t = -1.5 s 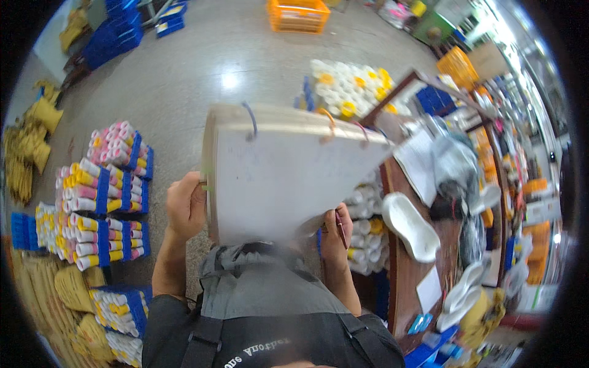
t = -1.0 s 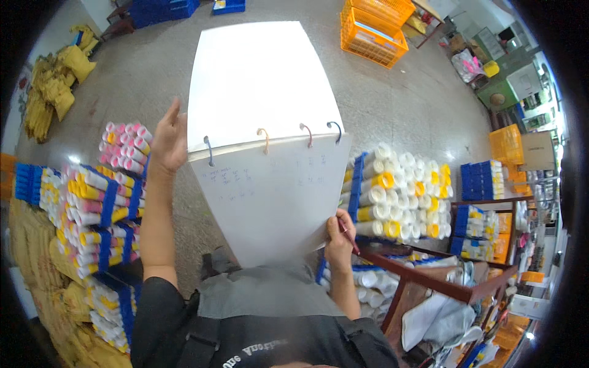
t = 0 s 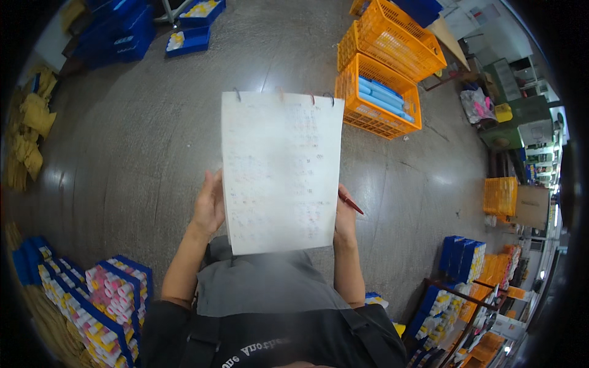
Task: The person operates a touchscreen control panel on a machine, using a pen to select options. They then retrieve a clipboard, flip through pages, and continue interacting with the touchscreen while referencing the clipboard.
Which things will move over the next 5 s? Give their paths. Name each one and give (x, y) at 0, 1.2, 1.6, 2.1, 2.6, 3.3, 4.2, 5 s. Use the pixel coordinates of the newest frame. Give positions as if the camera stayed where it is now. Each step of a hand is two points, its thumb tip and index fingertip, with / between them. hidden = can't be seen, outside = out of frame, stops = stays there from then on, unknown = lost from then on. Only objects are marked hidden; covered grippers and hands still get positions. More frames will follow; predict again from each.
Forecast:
white ring-bound notebook: (282, 172) outside outside outside outside outside outside outside
dark red pen: (351, 203) outside outside outside outside outside outside outside
left hand: (209, 171)/(233, 164) outside outside outside outside outside outside outside
right hand: (331, 185)/(325, 184) outside outside outside outside outside outside outside

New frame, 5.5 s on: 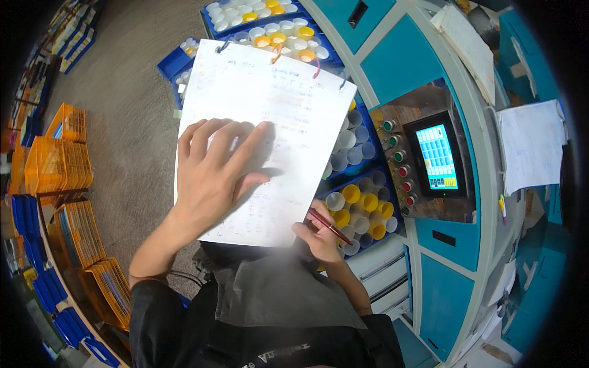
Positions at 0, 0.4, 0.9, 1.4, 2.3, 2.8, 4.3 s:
white ring-bound notebook: (260, 149) (260, 149) (269, 137) (277, 139) (273, 139) stops
dark red pen: (329, 225) (334, 227) (420, 211) (412, 202) (414, 178) (420, 185) (412, 183)
left hand: (270, 182)/(264, 127) (276, 176)/(268, 122) (259, 171)/(254, 122) (264, 168)/(259, 118) (260, 173)/(249, 120) (260, 174)/(246, 120) (252, 170)/(248, 123)
right hand: (292, 225)/(297, 202) (305, 223)/(308, 200) (421, 195)/(433, 189) (420, 182)/(426, 177) (419, 166)/(425, 158) (426, 172)/(430, 167) (419, 172)/(425, 165)

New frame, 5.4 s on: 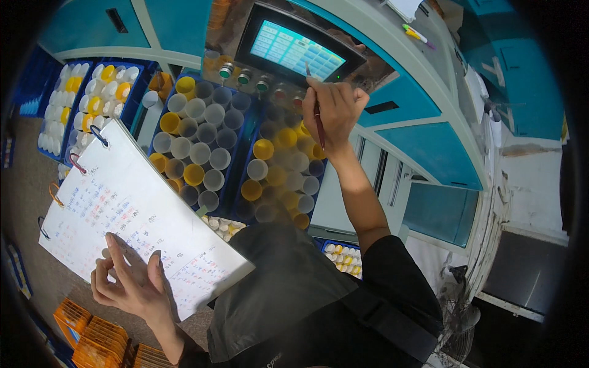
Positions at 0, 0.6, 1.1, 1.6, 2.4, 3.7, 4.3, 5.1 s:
dark red pen: (316, 109) (322, 117) (323, 122) (304, 97) (312, 110) (290, 93) (300, 99) (318, 107)
right hand: (312, 88)/(308, 81) (314, 97)/(316, 85) (317, 103)/(318, 91) (296, 76)/(294, 67) (310, 90)/(308, 82) (283, 76)/(283, 68) (295, 80)/(291, 69) (313, 88)/(313, 78)

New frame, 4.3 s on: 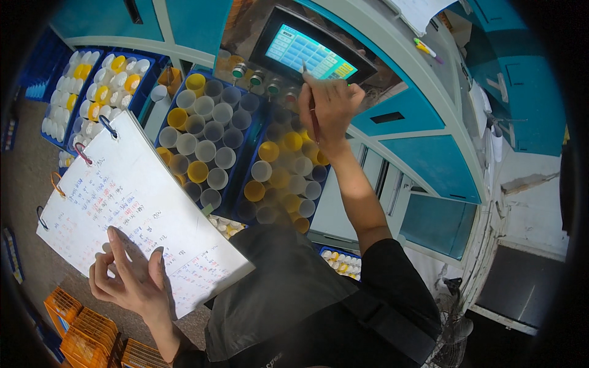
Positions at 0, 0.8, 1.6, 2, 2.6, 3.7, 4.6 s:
dark red pen: (311, 104) (327, 114) (321, 114) (316, 110) (310, 102) (330, 119) (329, 123)
left hand: (163, 251)/(111, 231) (164, 248)/(116, 229) (178, 239)/(136, 215) (169, 246)/(125, 223) (164, 247)/(119, 226) stops
right hand: (307, 85)/(304, 74) (324, 94)/(325, 85) (307, 99)/(310, 88) (305, 95)/(307, 81) (304, 89)/(305, 76) (327, 100)/(326, 91) (325, 105)/(323, 93)

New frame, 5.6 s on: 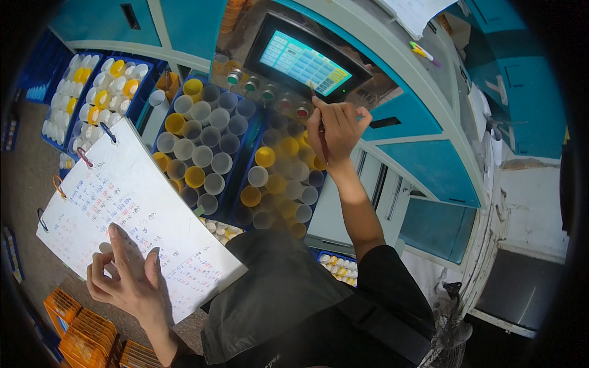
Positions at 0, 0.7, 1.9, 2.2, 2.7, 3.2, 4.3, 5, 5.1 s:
dark red pen: (320, 126) (302, 112) (311, 120) (324, 123) (329, 118) (314, 114) (307, 106) (318, 120) (322, 123)
right hand: (316, 109)/(316, 99) (294, 93)/(294, 83) (309, 104)/(306, 93) (322, 105)/(320, 95) (319, 102)/(319, 90) (307, 100)/(308, 84) (302, 91)/(300, 82) (313, 102)/(311, 89) (315, 102)/(313, 88)

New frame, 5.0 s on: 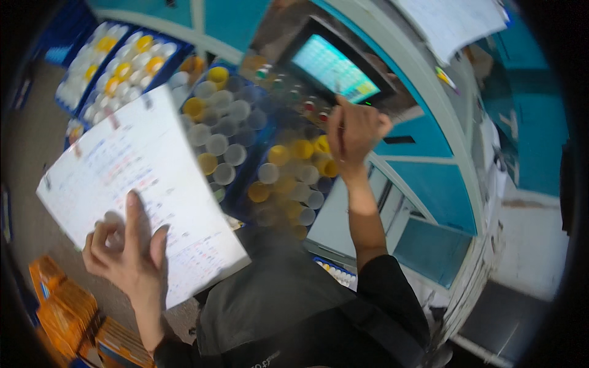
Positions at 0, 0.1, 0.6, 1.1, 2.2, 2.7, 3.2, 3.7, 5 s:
dark red pen: (341, 127) (344, 130) (350, 133) (346, 133) (348, 139) (337, 120) (343, 115) (340, 127) (344, 128)
right hand: (338, 109)/(339, 96) (340, 109)/(341, 96) (347, 116)/(349, 105) (345, 114)/(346, 104) (345, 122)/(346, 111) (334, 107)/(335, 96) (341, 100)/(343, 90) (339, 110)/(338, 101) (339, 111)/(342, 101)

